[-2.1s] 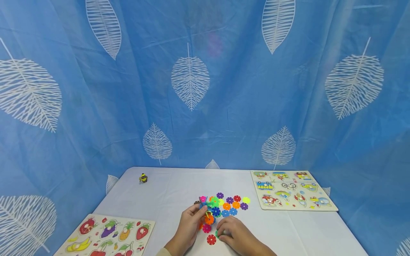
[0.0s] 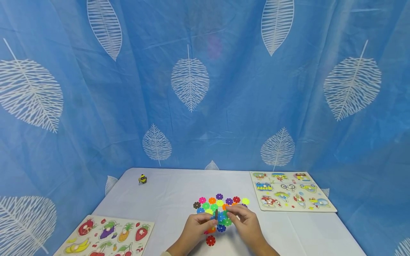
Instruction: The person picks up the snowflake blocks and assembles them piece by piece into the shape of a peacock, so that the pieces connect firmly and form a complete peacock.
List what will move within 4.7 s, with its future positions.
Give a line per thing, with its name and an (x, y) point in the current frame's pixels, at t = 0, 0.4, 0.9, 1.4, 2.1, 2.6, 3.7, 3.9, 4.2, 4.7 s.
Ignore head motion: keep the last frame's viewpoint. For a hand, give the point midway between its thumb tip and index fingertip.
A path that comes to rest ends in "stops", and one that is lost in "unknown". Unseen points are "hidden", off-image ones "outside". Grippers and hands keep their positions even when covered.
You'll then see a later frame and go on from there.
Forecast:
multicolored snowflake block assembly: (217, 222) (218, 222) (218, 221) (206, 210) (207, 210) (208, 211) (218, 219) (219, 221) (221, 224) (221, 224)
green snowflake block: (226, 214) (226, 214) (227, 212) (207, 194) (207, 194) (209, 195) (225, 212) (228, 214) (231, 218) hidden
red snowflake block: (211, 241) (211, 241) (211, 241) (211, 241) (212, 243) (219, 237) (234, 207) (232, 207) (227, 209) (224, 213)
left hand: (219, 221) (219, 222) (219, 220) (205, 205) (204, 204) (205, 205) (217, 218) (219, 221) (220, 223) (221, 225)
right hand: (228, 212) (227, 214) (228, 209) (220, 226) (213, 248) (218, 239) (236, 204) (235, 204) (231, 207) (227, 212)

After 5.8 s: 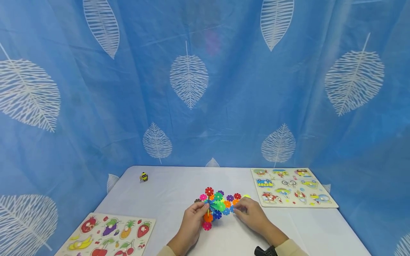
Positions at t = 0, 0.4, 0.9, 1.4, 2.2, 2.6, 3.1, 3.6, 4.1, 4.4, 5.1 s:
multicolored snowflake block assembly: (212, 207) (211, 204) (209, 203) (208, 203) (209, 205) (210, 206) (209, 205) (206, 203) stops
green snowflake block: (218, 197) (210, 191) (205, 192) (200, 195) (201, 198) (202, 199) (202, 197) (199, 194) stops
red snowflake block: (209, 191) (201, 191) (196, 198) (194, 203) (195, 205) (195, 205) (195, 204) (192, 201) stops
light blue snowflake block: (233, 209) (234, 209) (236, 212) (227, 211) (227, 213) (228, 213) (227, 213) (220, 213) (217, 212) (218, 212) (218, 215)
light blue snowflake block: (226, 211) (226, 211) (226, 211) (226, 211) (226, 211) (226, 211) (226, 211) (226, 211) (226, 215) (227, 220) (227, 221)
right hand: (234, 210) (235, 217) (234, 214) (227, 213) (227, 214) (227, 214) (226, 213) (230, 211) (230, 222) (230, 226) (227, 222)

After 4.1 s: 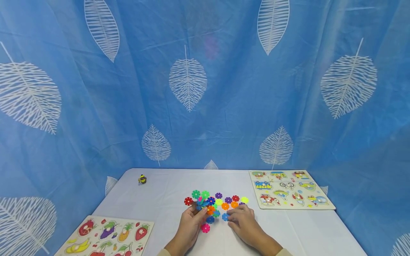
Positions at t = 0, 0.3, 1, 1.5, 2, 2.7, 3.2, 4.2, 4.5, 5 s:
multicolored snowflake block assembly: (202, 203) (203, 203) (204, 205) (208, 208) (208, 208) (210, 209) (211, 211) (204, 207) stops
green snowflake block: (196, 194) (196, 194) (198, 195) (202, 197) (203, 198) (205, 199) (207, 202) (198, 195) (196, 195) (194, 196)
red snowflake block: (188, 201) (188, 201) (189, 200) (194, 202) (194, 202) (196, 203) (196, 204) (189, 201) stops
light blue snowflake block: (225, 217) (226, 222) (225, 222) (222, 218) (221, 220) (222, 222) (222, 223) (213, 221) stops
left hand: (207, 206) (209, 208) (209, 211) (213, 213) (214, 214) (215, 215) (217, 216) (207, 207) (208, 207) (205, 205)
right hand: (228, 224) (228, 228) (226, 224) (224, 220) (224, 220) (225, 221) (225, 222) (240, 214) (240, 216) (241, 217)

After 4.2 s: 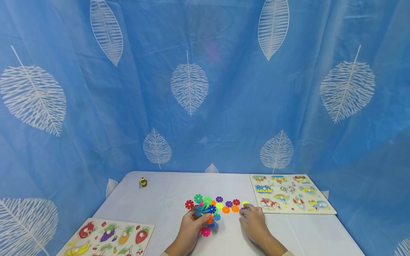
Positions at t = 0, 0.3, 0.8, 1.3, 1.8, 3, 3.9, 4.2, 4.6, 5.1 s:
green snowflake block: (199, 198) (197, 198) (195, 198) (194, 204) (195, 205) (192, 206) (193, 207) stops
red snowflake block: (190, 204) (188, 204) (187, 205) (186, 211) (186, 212) stops
purple snowflake block: (243, 210) (242, 211) (242, 215) (236, 218) (223, 220) (214, 252) (226, 224) (221, 220) (217, 221) (217, 221)
right hand: (240, 217) (241, 220) (242, 221) (235, 221) (224, 221) (221, 231) (225, 226) (224, 223) (220, 223) (220, 224)

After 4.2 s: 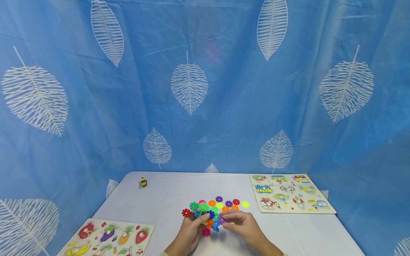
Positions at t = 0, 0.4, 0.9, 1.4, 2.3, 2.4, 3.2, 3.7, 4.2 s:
purple snowflake block: (221, 220) (217, 221) (217, 220) (217, 222) (214, 217) (212, 216) (215, 218) (217, 221) (217, 226)
orange snowflake block: (235, 208) (235, 208) (235, 208) (235, 208) (235, 208) (235, 208) (236, 222) (227, 217) (222, 220)
right hand: (224, 223) (220, 223) (220, 223) (220, 226) (226, 214) (230, 212) (234, 225) (227, 220) (224, 223)

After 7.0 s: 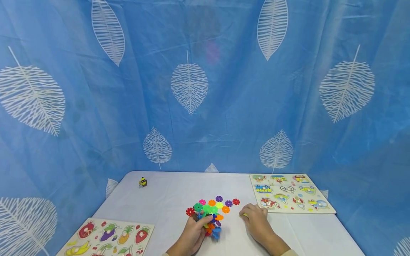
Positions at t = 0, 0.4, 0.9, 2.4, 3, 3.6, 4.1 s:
green snowflake block: (198, 208) (199, 208) (199, 208) (206, 214) (207, 216) (205, 209) (199, 204)
red snowflake block: (190, 212) (191, 212) (191, 212) (197, 216) (198, 216) (196, 211) (191, 210)
neon yellow snowflake block: (245, 215) (247, 214) (239, 214) (224, 221) (224, 224) (222, 214) (219, 207)
right hand: (242, 218) (243, 218) (237, 216) (225, 222) (224, 225) (225, 214) (231, 216)

